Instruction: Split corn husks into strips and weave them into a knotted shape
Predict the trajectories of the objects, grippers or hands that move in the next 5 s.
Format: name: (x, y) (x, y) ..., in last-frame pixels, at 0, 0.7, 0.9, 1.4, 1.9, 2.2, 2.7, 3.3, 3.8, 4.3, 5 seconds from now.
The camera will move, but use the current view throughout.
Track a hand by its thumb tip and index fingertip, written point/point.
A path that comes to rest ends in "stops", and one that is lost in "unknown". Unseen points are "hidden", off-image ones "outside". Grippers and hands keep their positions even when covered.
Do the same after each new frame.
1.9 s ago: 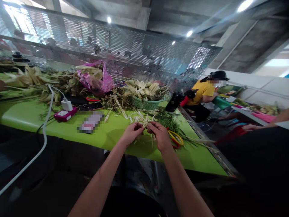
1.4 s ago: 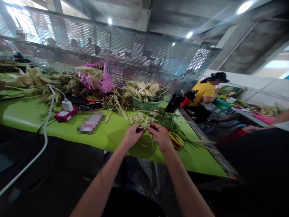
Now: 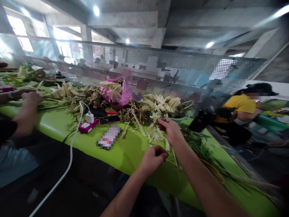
long pale green corn husk: hidden hidden hidden hidden hidden (169, 103) (178, 100) (190, 95) (203, 79) (174, 112) (169, 134)
left hand: (167, 155)/(165, 155) (165, 153)/(165, 155) (165, 152)/(165, 154) (180, 160)/(182, 158) (171, 145)/(173, 141) (168, 144)/(172, 139) (166, 142)/(171, 139) (165, 140)/(169, 135) (185, 123)/(185, 113) (181, 121)/(178, 118) (167, 141)/(163, 139)
right hand: (157, 119)/(158, 121) (163, 129)/(162, 128) (184, 140)/(183, 138) (189, 135)/(186, 132) (173, 108)/(173, 107) (166, 106)/(166, 105) (184, 101)/(184, 99) (201, 91)/(200, 90) (222, 77)/(223, 77) (184, 125)/(184, 123) (174, 136)/(176, 142)

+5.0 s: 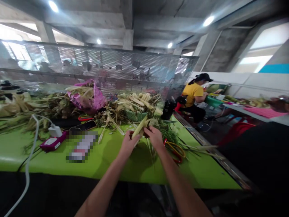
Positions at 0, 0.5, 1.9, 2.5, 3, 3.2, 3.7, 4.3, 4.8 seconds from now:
right hand: (143, 128)/(147, 134) (171, 124)/(168, 128) (142, 132)/(143, 133) (142, 133)/(142, 134) (142, 132)/(141, 132) (142, 131)/(141, 130) (142, 131)/(145, 126) (140, 134)/(141, 132) (140, 134)/(141, 133)

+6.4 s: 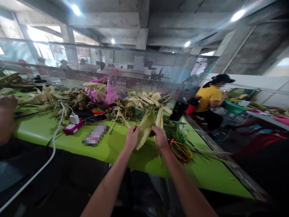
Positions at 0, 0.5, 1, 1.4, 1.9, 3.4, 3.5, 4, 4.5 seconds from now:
long pale green corn husk: (145, 128) (145, 129) (145, 130) (146, 128) (144, 129) (136, 128) (137, 128) (140, 129) (148, 135)
left hand: (140, 127)/(139, 132) (140, 127)/(140, 131) (142, 129)/(142, 132) (143, 128)/(142, 132) (139, 125)/(141, 128) (140, 128)/(139, 127) (140, 127)/(139, 128) (142, 128)/(141, 128) (150, 135)/(149, 135)
right hand: (152, 126)/(151, 133) (152, 128)/(152, 125) (150, 127)/(151, 125) (147, 128)/(148, 128) (149, 129)/(150, 129) (154, 128)/(164, 119) (159, 126)/(170, 119) (162, 124)/(165, 121) (155, 123)/(156, 124)

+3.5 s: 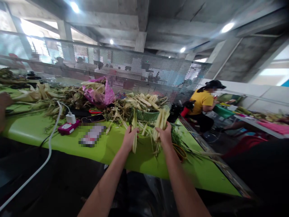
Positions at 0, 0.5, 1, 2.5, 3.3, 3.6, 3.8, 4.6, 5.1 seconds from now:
long pale green corn husk: (135, 129) (138, 130) (146, 136) (150, 129) (147, 123) (149, 123) (146, 121) (140, 118) (142, 117)
bunch of pale corn husk leaves: (161, 122) (156, 126) (159, 126) stops
left hand: (138, 128)/(137, 129) (140, 129)/(139, 129) (147, 136)/(147, 136) (146, 135)/(144, 134) (148, 136)/(142, 132) (143, 133)/(141, 133) (139, 133)/(140, 133) (140, 134)/(139, 130) (139, 132)/(139, 131)
right hand: (156, 127)/(167, 121) (159, 125)/(162, 122) (153, 124)/(153, 125) (155, 126)/(154, 123) (144, 130)/(147, 126) (147, 129)/(148, 128) (145, 129)/(145, 128) (143, 131)/(145, 132) (143, 131)/(143, 132)

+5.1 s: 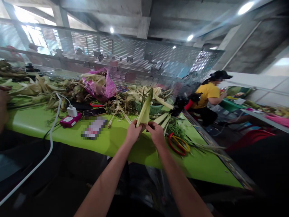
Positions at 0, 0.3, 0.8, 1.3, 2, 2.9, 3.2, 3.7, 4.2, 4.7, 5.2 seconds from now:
long pale green corn husk: (145, 110) (146, 111) (146, 111) (143, 111) (135, 108) (145, 109) (145, 109) (144, 108) (133, 113) (139, 108) (144, 107)
thin corn husk strips: hidden hidden hidden hidden (242, 133) (144, 126) (144, 127) (144, 126) (223, 136) (145, 116) (140, 111)
left hand: (141, 125)/(142, 124) (143, 125)/(144, 124) (142, 126)/(143, 124) (141, 125)/(140, 122) (135, 122)/(134, 122) (140, 122)/(141, 123) (140, 123)/(141, 123) (139, 123)/(141, 123) (134, 121)/(134, 122) (138, 121)/(139, 123) (138, 121)/(139, 122)
right hand: (146, 124)/(146, 126) (146, 125)/(147, 126) (145, 125)/(146, 126) (145, 124)/(145, 125) (229, 132)/(231, 128) (143, 122)/(144, 123) (143, 122)/(143, 123) (142, 123)/(143, 123) (214, 136)/(216, 138) (144, 120)/(146, 120) (141, 120)/(143, 120)

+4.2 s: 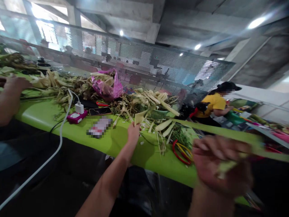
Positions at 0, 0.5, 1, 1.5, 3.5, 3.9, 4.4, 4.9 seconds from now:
long pale green corn husk: (141, 116) (147, 112) (151, 112) (150, 113) (141, 110) (150, 112) (154, 113) (155, 115)
thin corn husk strips: (242, 151) (153, 120) (147, 115) (148, 113) hidden (156, 111) (159, 112) (165, 113)
left hand: (140, 124)/(140, 125) (144, 125)/(145, 126) (145, 125)/(145, 126) (144, 126)/(145, 126) (139, 122)/(139, 125) (145, 125)/(145, 125) (148, 126)/(147, 126) (147, 126)/(146, 128)
right hand: (232, 149)/(233, 152) (151, 125)/(153, 125) (148, 124)/(149, 124) (147, 124)/(147, 126) unknown

